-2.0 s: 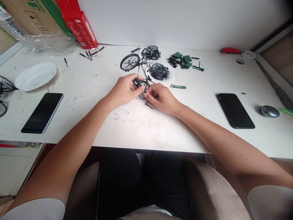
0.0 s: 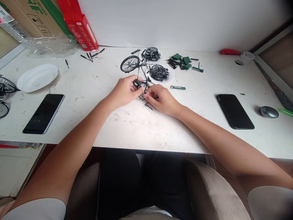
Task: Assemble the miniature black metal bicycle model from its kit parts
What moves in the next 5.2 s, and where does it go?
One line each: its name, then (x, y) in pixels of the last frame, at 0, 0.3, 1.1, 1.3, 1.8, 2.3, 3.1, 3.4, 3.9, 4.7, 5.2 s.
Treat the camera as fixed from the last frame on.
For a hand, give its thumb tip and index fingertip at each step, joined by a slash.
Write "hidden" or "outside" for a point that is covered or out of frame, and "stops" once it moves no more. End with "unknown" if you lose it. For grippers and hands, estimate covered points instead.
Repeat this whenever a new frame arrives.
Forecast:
miniature black metal bicycle: (140, 75) (140, 75) (139, 74) (139, 74) (138, 74) (136, 72) (134, 70) (134, 70) (134, 70) (126, 67) (106, 59)
left hand: (144, 90)/(144, 84) (144, 90)/(144, 83) (146, 86)/(145, 80) (146, 86)/(145, 80) (148, 84)/(145, 78) (147, 83)/(144, 75) (144, 79)/(144, 72) (145, 81)/(143, 73) (146, 85)/(144, 73) (140, 76)/(135, 69) (123, 60)/(114, 61)
right hand: (145, 96)/(149, 99) (145, 95)/(149, 99) (147, 89)/(151, 92) (147, 89)/(150, 90) (148, 88)/(150, 90) (150, 86)/(152, 86) (150, 85)/(160, 70) (150, 84)/(154, 86) (150, 85)/(154, 87) (153, 85)/(156, 77) (153, 86)/(146, 86)

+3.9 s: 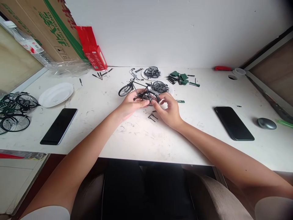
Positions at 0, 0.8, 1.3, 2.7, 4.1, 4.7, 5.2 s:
miniature black metal bicycle: (139, 89) (132, 87) (116, 81) (136, 86) (143, 87) stops
left hand: (149, 101)/(147, 91) (144, 94)/(139, 87) (129, 81)/(122, 81) (148, 95)/(142, 87) (150, 98)/(149, 87) (151, 99)/(149, 89) (150, 98)/(147, 89)
right hand: (153, 101)/(156, 103) (155, 102)/(157, 95) (155, 102)/(149, 101) (151, 101)/(151, 103) (155, 98)/(155, 100) (154, 98)/(154, 102) (154, 98)/(154, 102)

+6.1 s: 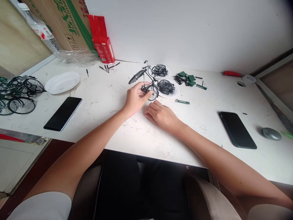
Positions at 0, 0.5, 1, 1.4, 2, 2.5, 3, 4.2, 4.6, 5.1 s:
miniature black metal bicycle: (145, 81) (148, 84) (149, 84) (149, 85) (150, 84) (150, 85) stops
left hand: (152, 92)/(150, 84) (155, 96)/(153, 87) (155, 97)/(154, 88) (156, 97)/(154, 88) (155, 97)/(154, 89) (156, 98)/(154, 90) stops
right hand: (145, 114)/(147, 116) (161, 96)/(161, 99) (159, 96)/(159, 100) (159, 96)/(159, 101) (158, 98)/(158, 101) (157, 98)/(161, 103) (159, 97)/(161, 105) (160, 96)/(158, 107) stops

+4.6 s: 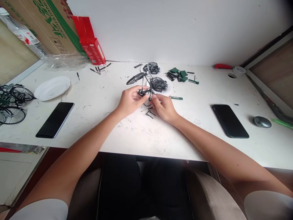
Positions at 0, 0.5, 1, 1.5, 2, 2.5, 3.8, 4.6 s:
right hand: (152, 94)/(152, 105) (152, 95)/(152, 105) (151, 95)/(151, 105) (151, 95)/(152, 105) (152, 94)/(151, 105) (151, 94)/(153, 99) (150, 95)/(154, 103) (149, 96)/(152, 104)

